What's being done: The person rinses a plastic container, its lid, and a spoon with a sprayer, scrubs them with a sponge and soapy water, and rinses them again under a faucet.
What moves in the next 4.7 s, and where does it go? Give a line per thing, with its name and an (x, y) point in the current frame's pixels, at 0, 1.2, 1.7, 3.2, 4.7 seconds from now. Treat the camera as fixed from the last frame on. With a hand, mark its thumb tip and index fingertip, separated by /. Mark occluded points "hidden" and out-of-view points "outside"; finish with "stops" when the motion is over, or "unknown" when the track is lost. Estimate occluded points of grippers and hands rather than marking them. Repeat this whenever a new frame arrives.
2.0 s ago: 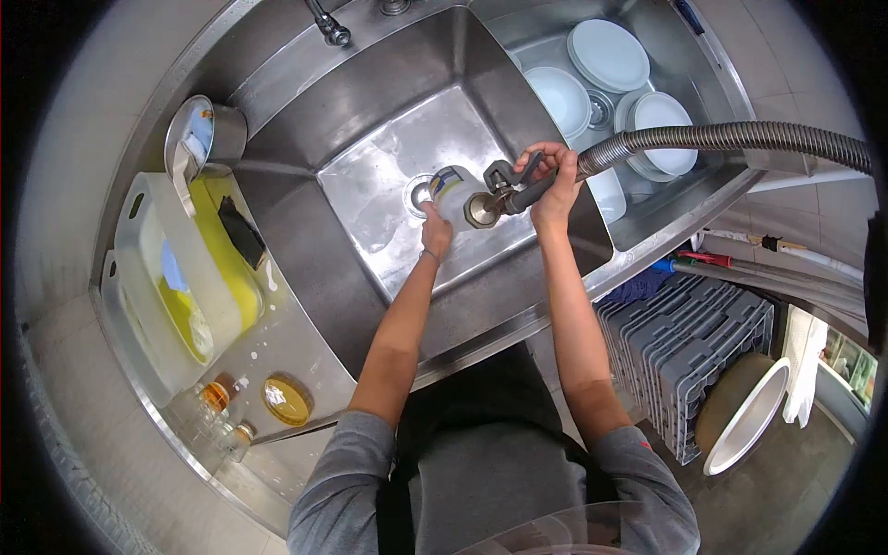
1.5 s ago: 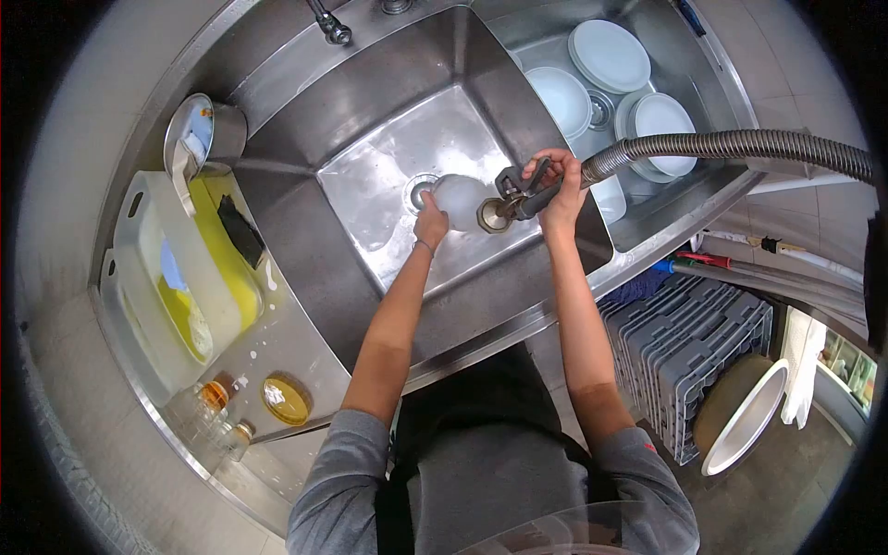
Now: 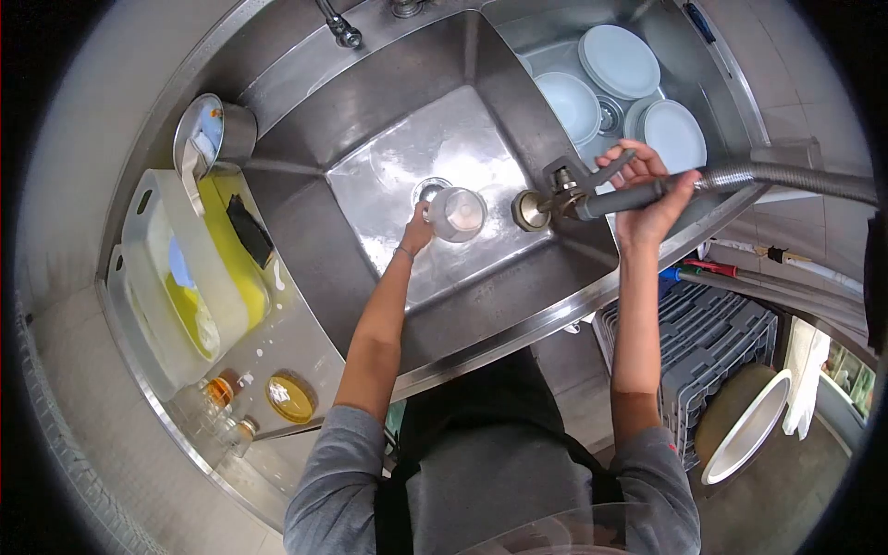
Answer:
clear plastic container: (455, 214) (445, 213) (448, 206) (462, 224) (437, 224)
sprayer nozzle on hose: (569, 203) (721, 43) outside outside (669, 5)
left hand: (435, 223)/(427, 204) (420, 234)/(412, 213) (424, 229)/(414, 209) (433, 243)/(428, 223) (424, 241)/(410, 229)
right hand: (701, 177)/(624, 146) (746, 18)/(746, 35) outside outside (706, 2)/(710, 10)

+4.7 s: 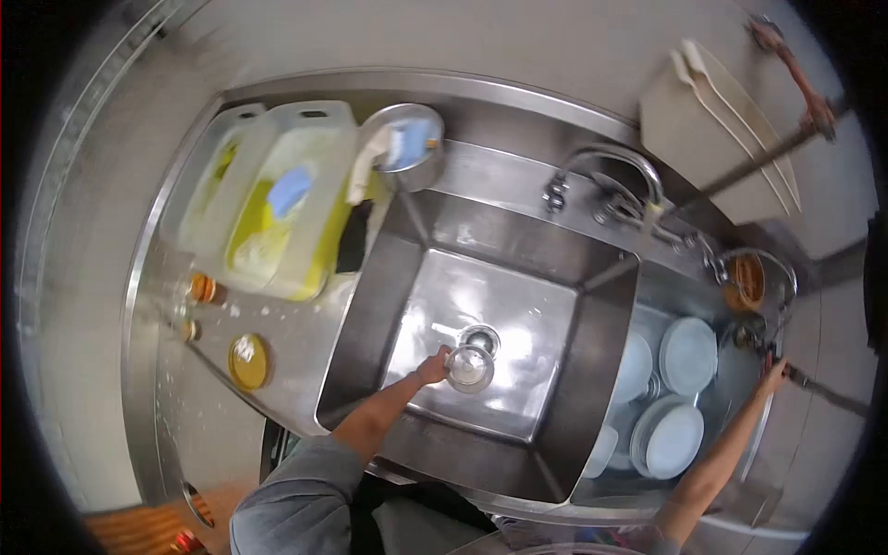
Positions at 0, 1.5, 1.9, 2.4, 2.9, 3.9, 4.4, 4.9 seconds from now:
clear plastic container: (469, 368) (409, 357) (429, 365) (427, 352) (422, 331) (415, 378) (402, 391) (426, 340)
blue and green sponge: (289, 191) (357, 263) (413, 329) (451, 320) (462, 348) (450, 339) (453, 341) (450, 363)
white plastic spoon: (447, 332) hidden hidden (406, 324) hidden hidden (341, 308) (357, 334)
left hand: (449, 369)/(448, 352) (395, 333)/(397, 338) (419, 344)/(426, 343) (412, 333)/(415, 337) (392, 303)/(405, 304) (397, 337)/(389, 348) (413, 390)/(385, 377) (404, 329)/(412, 307)
right hand: (784, 353)/(782, 359) (371, 240)/(373, 238) (413, 344)/(419, 306) (451, 328)/(462, 315) (463, 344)/(484, 326) (452, 300)/(437, 312) (437, 340)/(456, 319) (452, 366)/(471, 347)

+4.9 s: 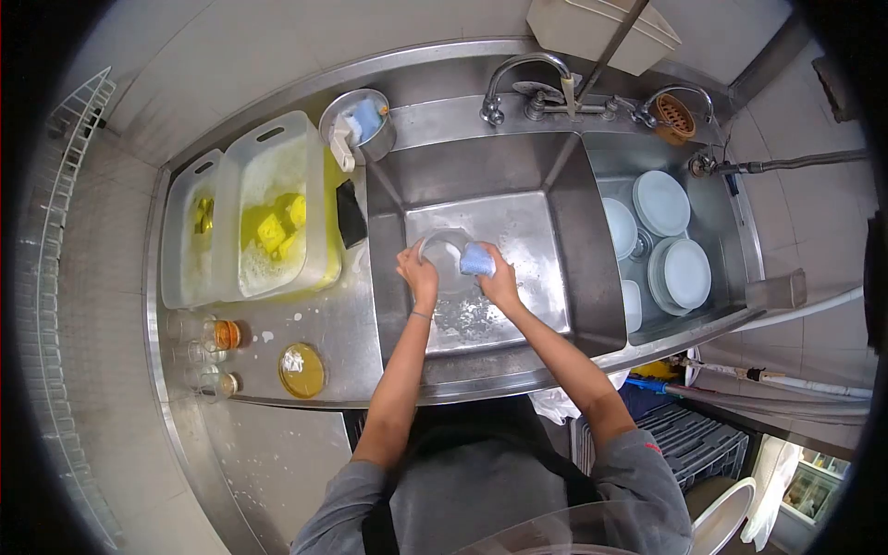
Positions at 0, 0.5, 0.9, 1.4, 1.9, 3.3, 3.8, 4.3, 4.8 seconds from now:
clear plastic container: (447, 259) (463, 250) (466, 241) (472, 251) (484, 265) (321, 326) stops
blue and green sponge: (476, 259) (470, 250) (467, 252) hidden hidden (464, 286) (475, 247) (468, 231) (441, 267)
white plastic spoon: (396, 263) (411, 282) (411, 277) (411, 270) (421, 267) (401, 278) (445, 260) (426, 260) (437, 278)
left hand: (425, 261)/(423, 239) (445, 253)/(461, 234) (446, 232)/(461, 215) (454, 235)/(472, 221) (468, 241)/(494, 232) (323, 240)/(319, 224) (400, 253)/(403, 241) (430, 282)/(438, 268) (435, 293)/(448, 296)
right hand: (477, 264)/(485, 241) (458, 270)/(454, 253) (466, 273)/(460, 265) (464, 280)/(453, 269) (469, 284)/(466, 267) (505, 261)/(444, 271) (468, 240)/(461, 236) (462, 232)/(465, 214) (434, 234)/(425, 253)

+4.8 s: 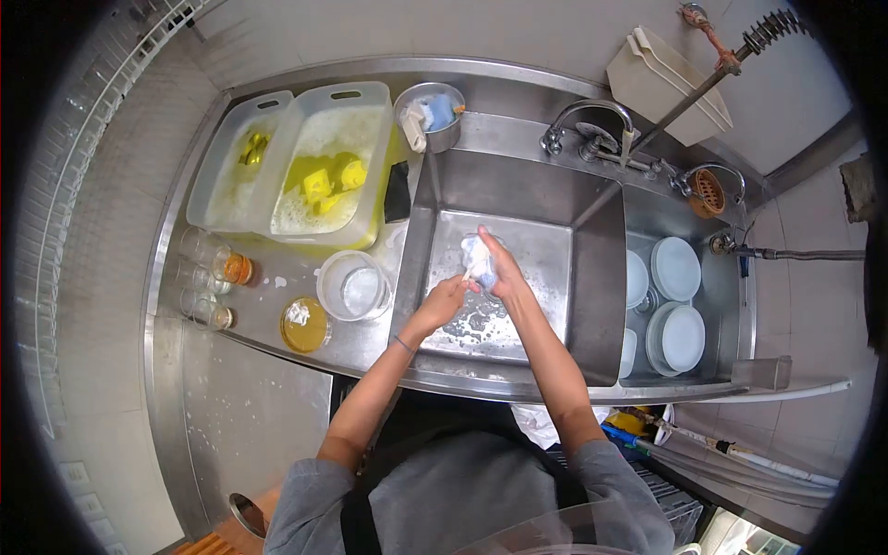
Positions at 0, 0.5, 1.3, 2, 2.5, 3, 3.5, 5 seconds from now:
blue and green sponge: (479, 261) (469, 252) (531, 222) (575, 201) (558, 195) (541, 191) (524, 186) (550, 215)
white plastic spoon: (472, 271) (403, 277) hidden hidden hidden hidden hidden hidden
round yellow lid: (304, 325) (304, 325) (304, 325) (304, 325) (304, 325) (304, 325) (306, 322) (523, 217)
curved faucet spout with rubber tip: (594, 104) (594, 104) (600, 102) (563, 100) stops
left hand: (467, 283)/(476, 290) (380, 307)/(382, 301) (579, 156)/(590, 142) (575, 120)/(567, 109) (535, 149)/(546, 151) (537, 182)/(532, 183) (295, 316)/(288, 316) (521, 197)/(526, 194)
right hand: (482, 230)/(468, 245) (464, 247)/(460, 232) (523, 153)/(542, 136) (568, 199)/(586, 178) (545, 155)/(549, 140) (544, 167)/(524, 171) (524, 158)/(521, 167) (550, 204)/(560, 201)

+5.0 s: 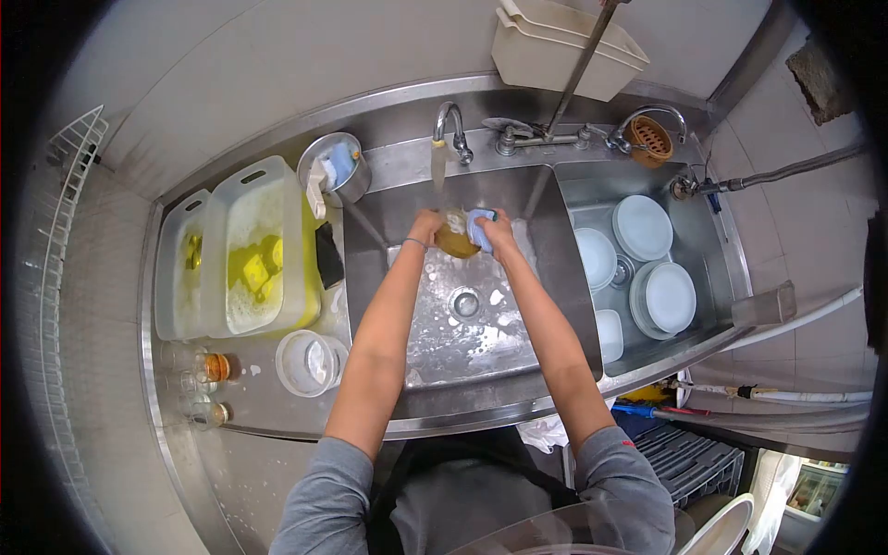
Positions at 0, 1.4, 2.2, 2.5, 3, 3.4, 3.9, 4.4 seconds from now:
blue and green sponge: (480, 229) (455, 229) (455, 241) (446, 255) (450, 210) (461, 215) (461, 225) (461, 248)
round yellow lid: (455, 239) (448, 235) (451, 203) (448, 214) (440, 242) (448, 224) (444, 235) (449, 211)
left hand: (445, 220)/(450, 214) (445, 207)/(445, 201) (444, 189)/(442, 178) (441, 193)/(442, 186) (438, 210)/(440, 204) (446, 207)/(447, 198) (439, 215)/(442, 213) (440, 211)/(444, 201)
right hand: (475, 218)/(486, 210) (452, 234)/(456, 222) (457, 245)/(447, 228) (449, 261)/(441, 241) (451, 213)/(458, 186) (468, 207)/(467, 197) (464, 213)/(462, 205) (455, 238)/(455, 239)

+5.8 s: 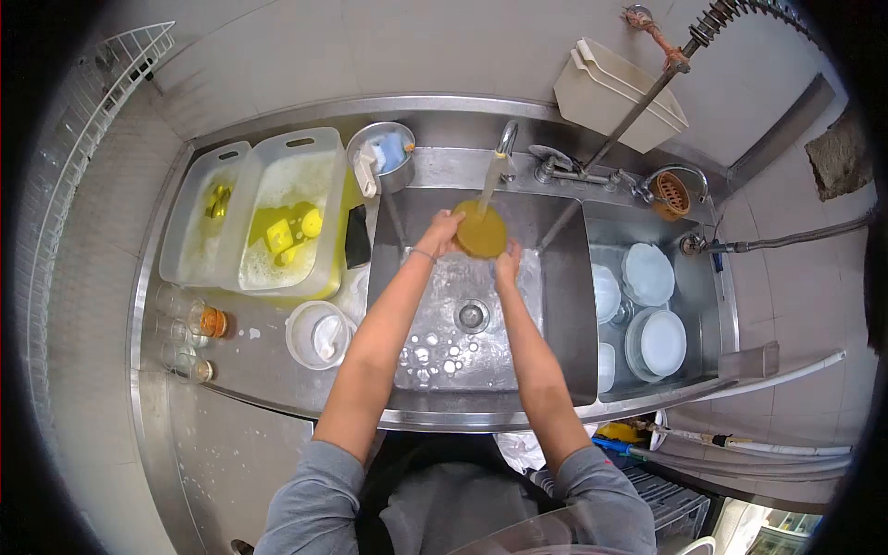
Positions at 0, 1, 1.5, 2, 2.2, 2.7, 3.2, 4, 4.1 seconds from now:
blue and green sponge: hidden (454, 292) (461, 273) (459, 260) (482, 250) (462, 226) (352, 206) (274, 220) (274, 220)
round yellow lid: (480, 229) (422, 331) (419, 353) (459, 251) (471, 219) (451, 245) (466, 239) (491, 228) (485, 228)
left hand: (461, 212)/(465, 215) (427, 342)/(417, 331) (423, 370)/(414, 359) (456, 247)/(446, 239) (482, 217)/(472, 213) (458, 218)/(458, 221) (431, 266)/(431, 265) (482, 205)/(491, 208) (484, 201)/(492, 203)
right hand: (497, 240)/(504, 237) (457, 270)/(462, 259) (473, 286)/(482, 278) (473, 255)/(477, 248) (496, 234)/(498, 234) (460, 214)/(463, 210) (342, 212)/(352, 194) (483, 199)/(483, 199) (480, 199)/(482, 197)

